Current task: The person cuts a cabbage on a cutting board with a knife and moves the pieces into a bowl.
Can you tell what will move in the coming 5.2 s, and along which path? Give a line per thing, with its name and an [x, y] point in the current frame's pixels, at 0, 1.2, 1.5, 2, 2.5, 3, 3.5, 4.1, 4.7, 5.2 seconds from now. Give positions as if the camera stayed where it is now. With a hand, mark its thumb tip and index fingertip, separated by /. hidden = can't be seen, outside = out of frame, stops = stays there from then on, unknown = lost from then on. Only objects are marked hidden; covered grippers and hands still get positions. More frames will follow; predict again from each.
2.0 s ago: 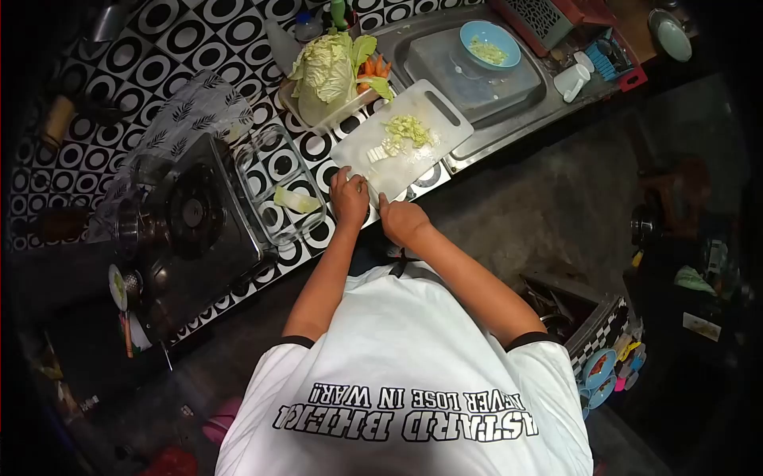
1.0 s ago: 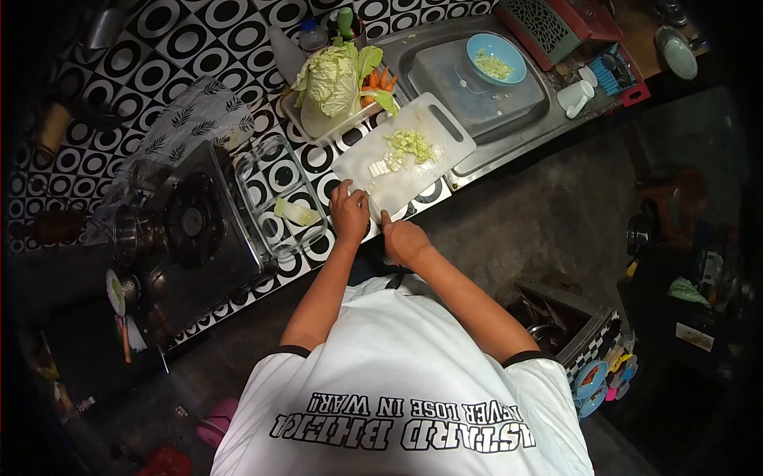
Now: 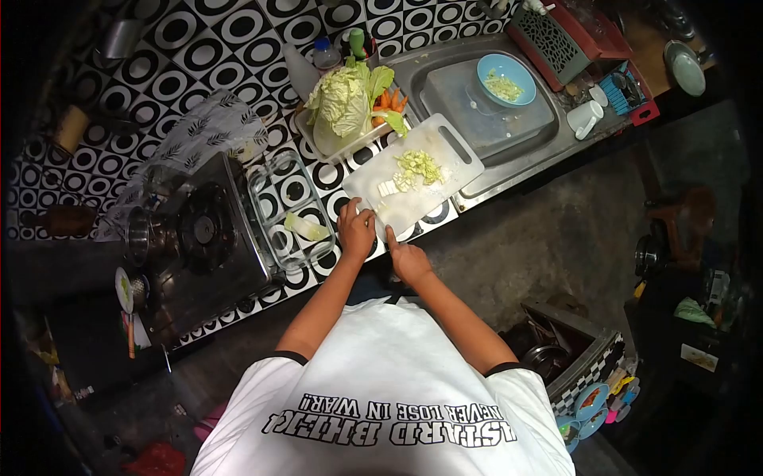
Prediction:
right hand: [398, 256]/[391, 226] [403, 257]/[396, 228] [403, 260]/[397, 231] [405, 261]/[396, 230] [398, 262]/[393, 233] [396, 261]/[392, 234] [389, 250]/[390, 230] [384, 244]/[390, 233] [397, 259]/[393, 232] [396, 256]/[390, 226]

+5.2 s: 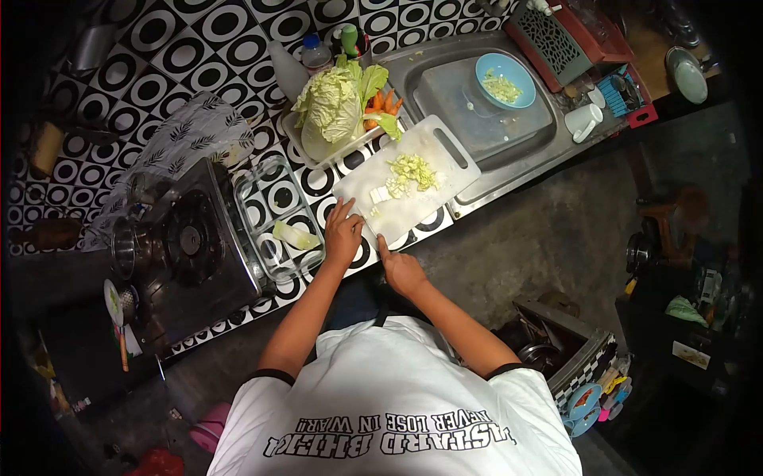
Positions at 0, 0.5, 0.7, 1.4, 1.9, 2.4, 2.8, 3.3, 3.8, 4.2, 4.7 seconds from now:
kitchen knife: [373, 237] [374, 235] [378, 234] [369, 239] [387, 235] [412, 225] [420, 217] [425, 209] [437, 211] [442, 212] [416, 222]
small white cabbage stem piece: [356, 224] [356, 225] [356, 223] [346, 219] [345, 219] [364, 204] [377, 199] [369, 199] [385, 199] [383, 207] [380, 219]
right hand: [390, 265]/[383, 234] [392, 262]/[385, 233] [397, 265]/[389, 234] [390, 269]/[382, 240] [398, 269]/[397, 239] [422, 258]/[422, 232] [440, 246]/[434, 222] [449, 233]/[438, 214] [460, 235]/[450, 216] [461, 238]/[454, 218] [437, 251]/[432, 231]

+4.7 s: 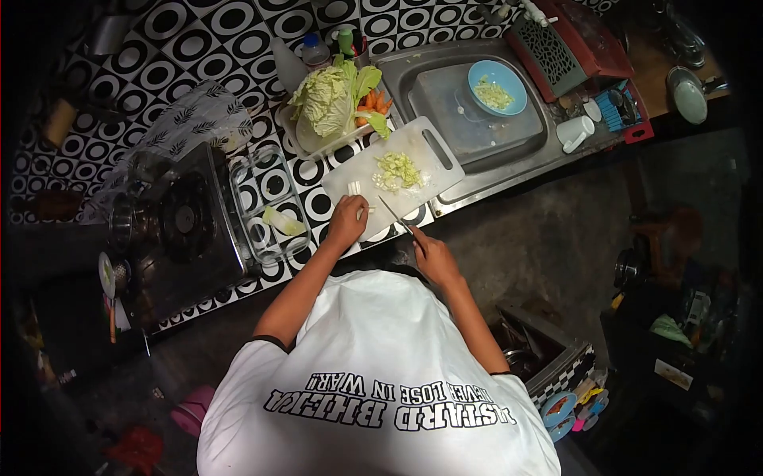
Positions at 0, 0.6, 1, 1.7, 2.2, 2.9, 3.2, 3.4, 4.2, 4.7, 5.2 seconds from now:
kitchen knife: [397, 217] [385, 217] [383, 220] [381, 226] [383, 221] [392, 215] [387, 213] [388, 216] [384, 225] [378, 227] [377, 229]
right hand: [416, 246]/[412, 226] [394, 248]/[395, 230] [390, 251]/[392, 233] [386, 254]/[389, 237] [393, 250]/[393, 231] [409, 239]/[405, 222] [405, 236]/[400, 219] [403, 239]/[398, 222] [394, 251]/[393, 228] [386, 264]/[388, 232] [391, 265]/[388, 233]

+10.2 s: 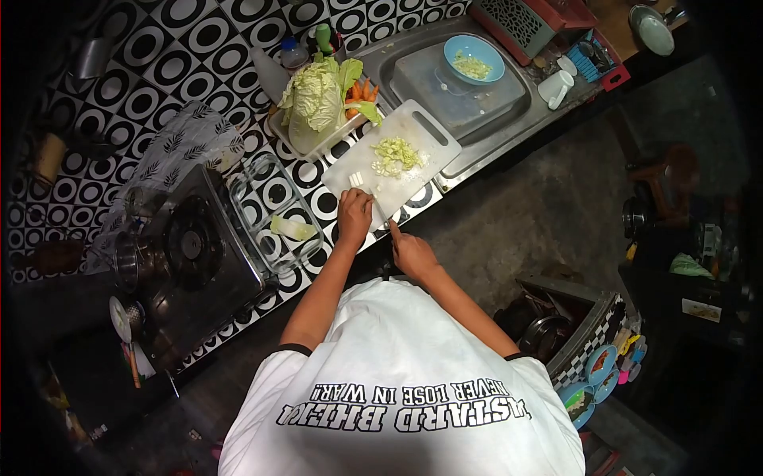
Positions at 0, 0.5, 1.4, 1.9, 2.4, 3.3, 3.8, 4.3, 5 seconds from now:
kitchen knife: [384, 218] [383, 214] [380, 215] [381, 217] [381, 219] [381, 216] [377, 199] [380, 188] [375, 199]
right hand: [396, 248]/[394, 222] [398, 246]/[393, 217] [393, 246]/[391, 218] [397, 256]/[392, 222] [399, 255]/[391, 220] [400, 249]/[390, 217] [399, 232]/[386, 200] [403, 221]/[389, 190] [400, 221]/[384, 199]

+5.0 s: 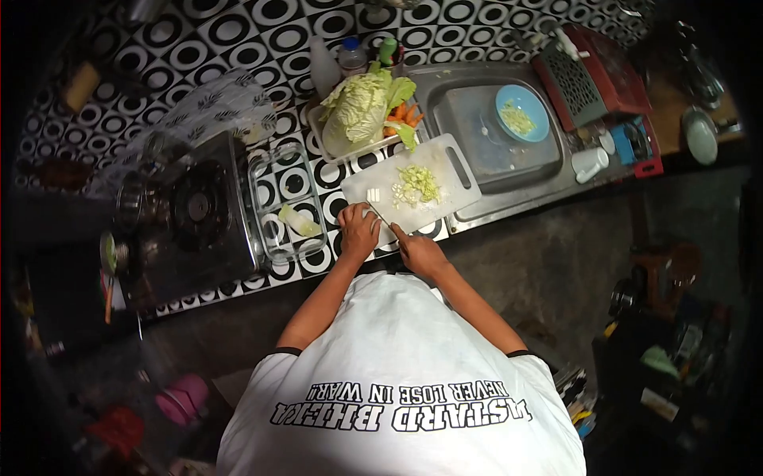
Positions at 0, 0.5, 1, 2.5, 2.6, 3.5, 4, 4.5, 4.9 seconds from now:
right hand: [403, 249]/[394, 223] [413, 236]/[393, 214] [415, 230]/[392, 215] [418, 244]/[395, 223] [419, 245]/[394, 224] [411, 243]/[389, 223] stops

